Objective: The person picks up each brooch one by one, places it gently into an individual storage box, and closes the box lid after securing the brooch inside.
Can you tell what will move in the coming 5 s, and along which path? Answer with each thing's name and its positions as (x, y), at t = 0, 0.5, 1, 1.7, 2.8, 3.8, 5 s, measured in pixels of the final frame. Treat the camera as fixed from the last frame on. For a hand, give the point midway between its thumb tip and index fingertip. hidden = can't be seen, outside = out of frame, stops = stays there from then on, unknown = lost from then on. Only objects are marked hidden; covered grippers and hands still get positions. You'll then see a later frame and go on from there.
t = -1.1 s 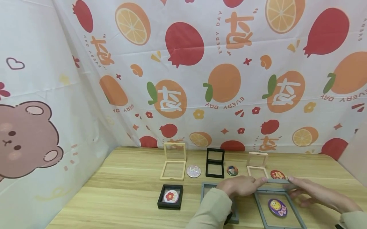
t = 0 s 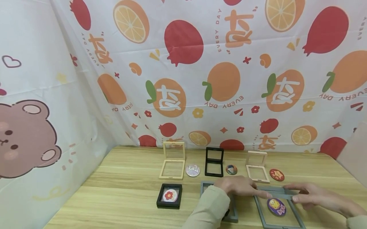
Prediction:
left hand: (255, 193) (255, 201) (251, 208) (253, 216) (254, 222) stops
right hand: (280, 191) (280, 196) (278, 200) (278, 204) (277, 207) (277, 208) (272, 209)

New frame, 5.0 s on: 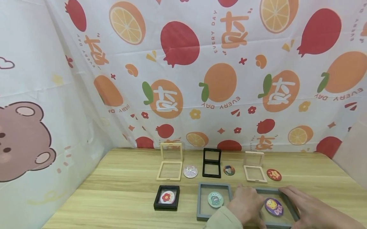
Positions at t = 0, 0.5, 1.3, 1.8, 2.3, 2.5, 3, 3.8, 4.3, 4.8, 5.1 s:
left hand: (251, 224) (255, 220) (254, 222) (255, 222) (253, 218) (248, 207) (219, 192) (193, 186) (182, 185) (175, 181) (170, 178)

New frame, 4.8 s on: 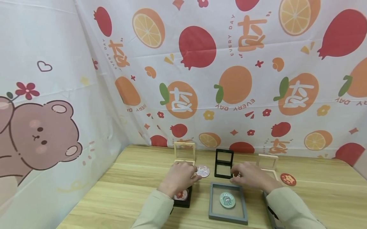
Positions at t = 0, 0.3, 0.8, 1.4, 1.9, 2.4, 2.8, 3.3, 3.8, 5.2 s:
left hand: (188, 179) (183, 176) (177, 173) (170, 173) (165, 172) (162, 175) stops
right hand: (221, 180) (217, 178) (213, 179) (206, 178) (202, 177) (200, 176) (198, 175) (193, 173) (194, 173) (191, 174)

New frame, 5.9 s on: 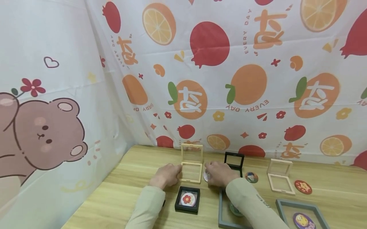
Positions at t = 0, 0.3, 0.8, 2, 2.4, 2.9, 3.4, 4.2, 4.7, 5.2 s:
pale yellow hinged display box: (191, 169) (191, 169) (193, 170) (199, 172) stops
round silvery white brooch: (209, 175) (209, 174) (209, 172) (204, 173) (203, 174) (201, 174) (200, 174) stops
left hand: (168, 177) (168, 177) (172, 179) (177, 182) stops
right hand: (198, 177) (199, 175) (199, 172) (195, 174) (193, 175) (192, 175) (190, 175) stops

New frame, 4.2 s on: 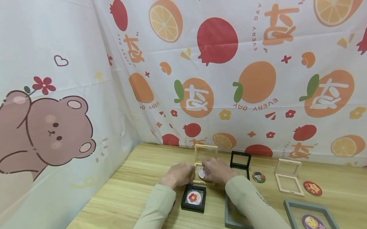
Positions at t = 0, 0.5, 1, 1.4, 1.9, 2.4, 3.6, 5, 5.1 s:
left hand: (182, 181) (183, 181) (183, 181) (183, 181) (182, 169) (182, 163) (185, 151) stops
right hand: (194, 175) (195, 176) (194, 176) (195, 174) (202, 169) (205, 162) (205, 155) stops

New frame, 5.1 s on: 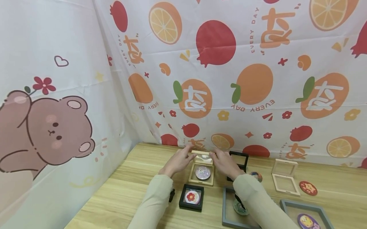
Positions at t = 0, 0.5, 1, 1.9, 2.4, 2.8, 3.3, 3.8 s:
left hand: (186, 151) (187, 157) (186, 160) (187, 162) (188, 164) stops
right hand: (200, 155) (200, 163) (200, 167) (198, 168) (199, 168) (199, 167) (199, 169) (199, 171)

